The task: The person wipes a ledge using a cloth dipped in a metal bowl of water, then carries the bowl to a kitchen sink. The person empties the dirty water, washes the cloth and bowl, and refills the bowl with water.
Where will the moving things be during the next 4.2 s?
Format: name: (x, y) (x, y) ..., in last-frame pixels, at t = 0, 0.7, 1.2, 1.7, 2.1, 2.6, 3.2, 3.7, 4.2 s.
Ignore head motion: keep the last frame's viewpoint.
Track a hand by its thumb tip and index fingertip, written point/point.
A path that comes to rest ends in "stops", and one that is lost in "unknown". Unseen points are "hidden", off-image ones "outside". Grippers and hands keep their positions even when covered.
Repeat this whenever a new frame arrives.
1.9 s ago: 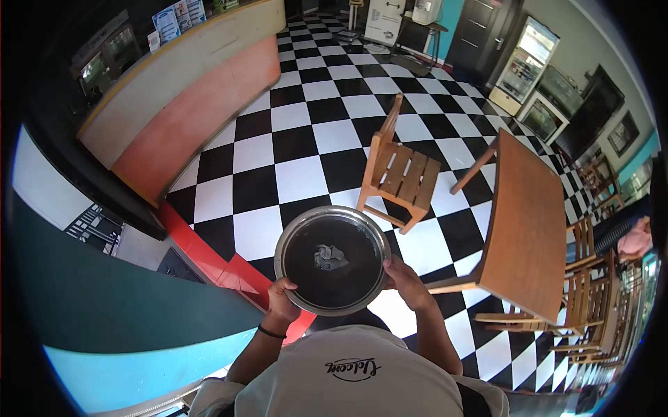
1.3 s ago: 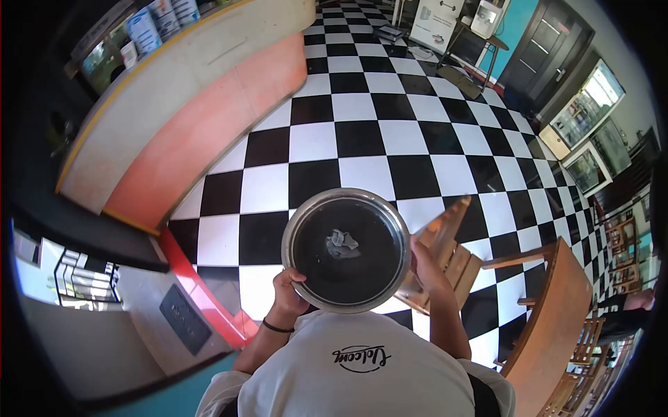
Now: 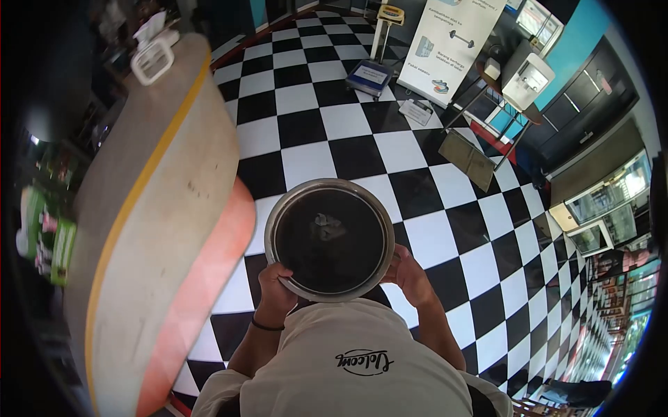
round metal bowl: (330, 241) (321, 27) outside outside outside outside outside outside outside
crumpled grey cloth: (327, 226) (319, 24) outside outside outside outside outside outside outside
left hand: (285, 270)/(300, 248) (297, 33)/(305, 31) outside outside outside outside outside outside outside
right hand: (409, 247)/(384, 244) (345, 20)/(343, 31) outside outside outside outside outside outside outside

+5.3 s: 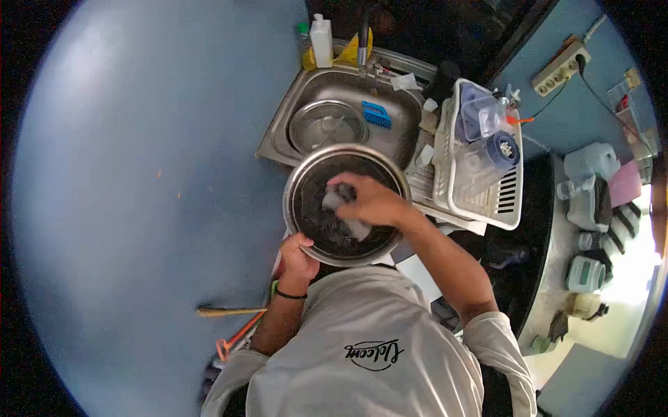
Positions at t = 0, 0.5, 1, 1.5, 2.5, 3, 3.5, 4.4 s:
round metal bowl: (347, 205) (350, 127) (360, 121) (372, 94) (344, 121) (344, 106) (371, 106) (339, 87)
crumpled grey cloth: (342, 195) (375, 103) hidden hidden hidden hidden hidden hidden
white rectangular sponge: (353, 222) (363, 117) (399, 139) (405, 147) (402, 68) hidden hidden (385, 122)
left hand: (305, 238)/(319, 212) (321, 140)/(333, 132) (334, 123)/(338, 123) (360, 87)/(355, 77) (314, 134)/(315, 128) (317, 116)/(326, 117) (337, 111)/(348, 111) (327, 91)/(326, 71)
right hand: (343, 214)/(331, 187) (373, 99)/(359, 101) (407, 125)/(398, 127) (414, 134)/(406, 135) (392, 73)/(397, 64) (382, 94)/(375, 80) (409, 117)/(424, 102) (404, 111)/(388, 107)

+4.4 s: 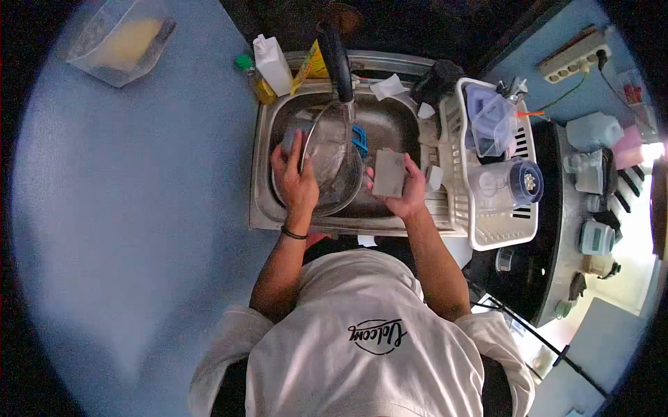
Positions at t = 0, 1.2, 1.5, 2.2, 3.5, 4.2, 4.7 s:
round metal bowl: (324, 149) (288, 178) (290, 184) (296, 185) (280, 182) (281, 176) (297, 157)
white rectangular sponge: (389, 173) (354, 150) (352, 164) (344, 134) (340, 138) (360, 137) (358, 153)
left hand: (309, 158)/(299, 133) (270, 193)/(257, 176) (273, 197)/(260, 179) (281, 198)/(266, 179) (266, 200)/(250, 183) (265, 189)/(249, 174) (276, 166)/(263, 150)
right hand: (410, 155)/(388, 151) (381, 129)/(346, 130) (380, 136)/(344, 137) (372, 105)/(337, 113) (369, 112)/(334, 119) (387, 109)/(347, 115) (354, 149)/(351, 137)

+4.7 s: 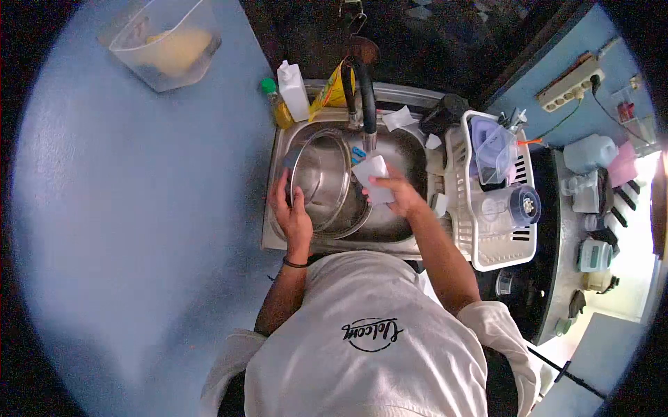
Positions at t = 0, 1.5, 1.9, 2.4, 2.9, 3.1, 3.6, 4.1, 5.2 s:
round metal bowl: (318, 180) (321, 189) (309, 193) (317, 200) (301, 213) (297, 220) (298, 223) (297, 225) (291, 223)
crumpled grey cloth: hidden hidden hidden (339, 188) (351, 176) (358, 170) (363, 167) (359, 182) hidden
white rectangular sponge: (374, 179) (396, 152) (403, 168) (327, 203) (308, 214) (303, 221) (303, 225) (301, 227) (296, 226)
left hand: (299, 187)/(287, 171) (305, 196)/(289, 180) (295, 207)/(279, 190) (288, 213)/(283, 200) (271, 229)/(263, 219) (268, 235)/(259, 225) (271, 237)/(260, 227) (269, 239)/(260, 229) (264, 235)/(255, 224)
right hand: (371, 176)/(367, 164) (389, 142)/(390, 144) (398, 151)/(400, 150) (339, 196)/(340, 178) (356, 166)/(353, 168) (352, 172)/(359, 171) (356, 173)/(363, 167) (367, 161)/(356, 162) (365, 177)/(368, 165)

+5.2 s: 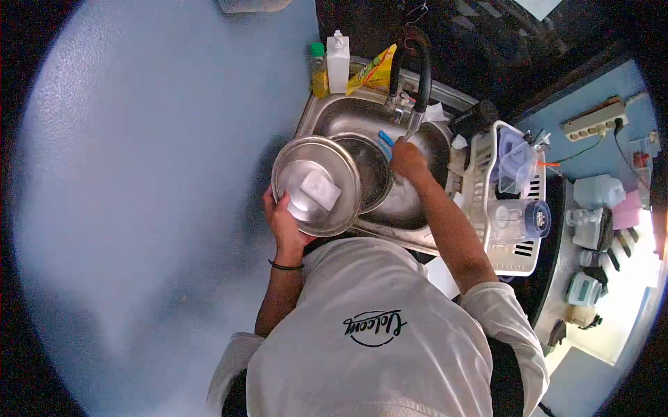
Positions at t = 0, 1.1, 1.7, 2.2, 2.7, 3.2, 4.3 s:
round metal bowl: (316, 187) (320, 186) (323, 189) (322, 193) (325, 196) (327, 194) (338, 193)
crumpled grey cloth: hidden (406, 191) (385, 158) (390, 150) (405, 146) (391, 159) hidden
white rectangular sponge: (320, 190) (322, 189) (326, 192) (327, 197) (327, 200) (329, 198) (342, 197)
left hand: (286, 192)/(278, 180) (289, 191)/(281, 179) (292, 194)/(283, 183) (294, 201)/(283, 189) (295, 202)/(284, 189) (297, 198)/(287, 185) (307, 193)/(299, 179)
right hand: (392, 159)/(397, 148) (413, 178)/(406, 176) (398, 143)/(389, 140) (399, 139)/(391, 135) (407, 139)/(413, 134) (403, 151)/(392, 149) (397, 132)/(395, 145)

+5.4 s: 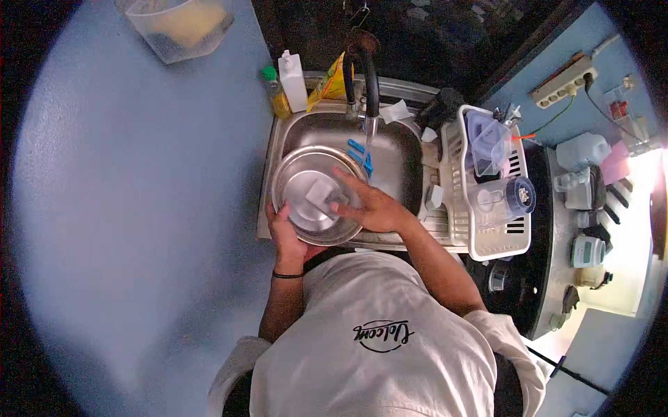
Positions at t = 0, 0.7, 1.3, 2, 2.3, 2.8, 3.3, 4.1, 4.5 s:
round metal bowl: (319, 196) (354, 180) (360, 163) (373, 158) (367, 152) (367, 147) (346, 145) (361, 168) (356, 174)
crumpled grey cloth: (336, 200) (338, 193) (343, 178) (356, 178) (351, 174) (343, 168) (337, 164) (350, 189) (343, 192)
white rectangular sponge: (322, 193) (366, 180) (371, 163) (386, 166) (376, 158) (373, 154) (362, 151) (375, 167) (370, 173)
left hand: (287, 204)/(282, 190) (317, 187)/(324, 178) (322, 172)/(330, 167) (337, 162)/(348, 161) (347, 173)/(336, 155) (338, 169)/(333, 152) (319, 161)/(318, 143) (325, 185)/(332, 179) (315, 191)/(326, 184)
right hand: (347, 189)/(350, 167) (360, 122)/(358, 124) (423, 167)/(405, 170) (595, 334)/(583, 333) (570, 412)/(566, 404) (575, 394)/(570, 387) (600, 300)/(588, 297) (433, 150)/(436, 148) (397, 176)/(396, 172)

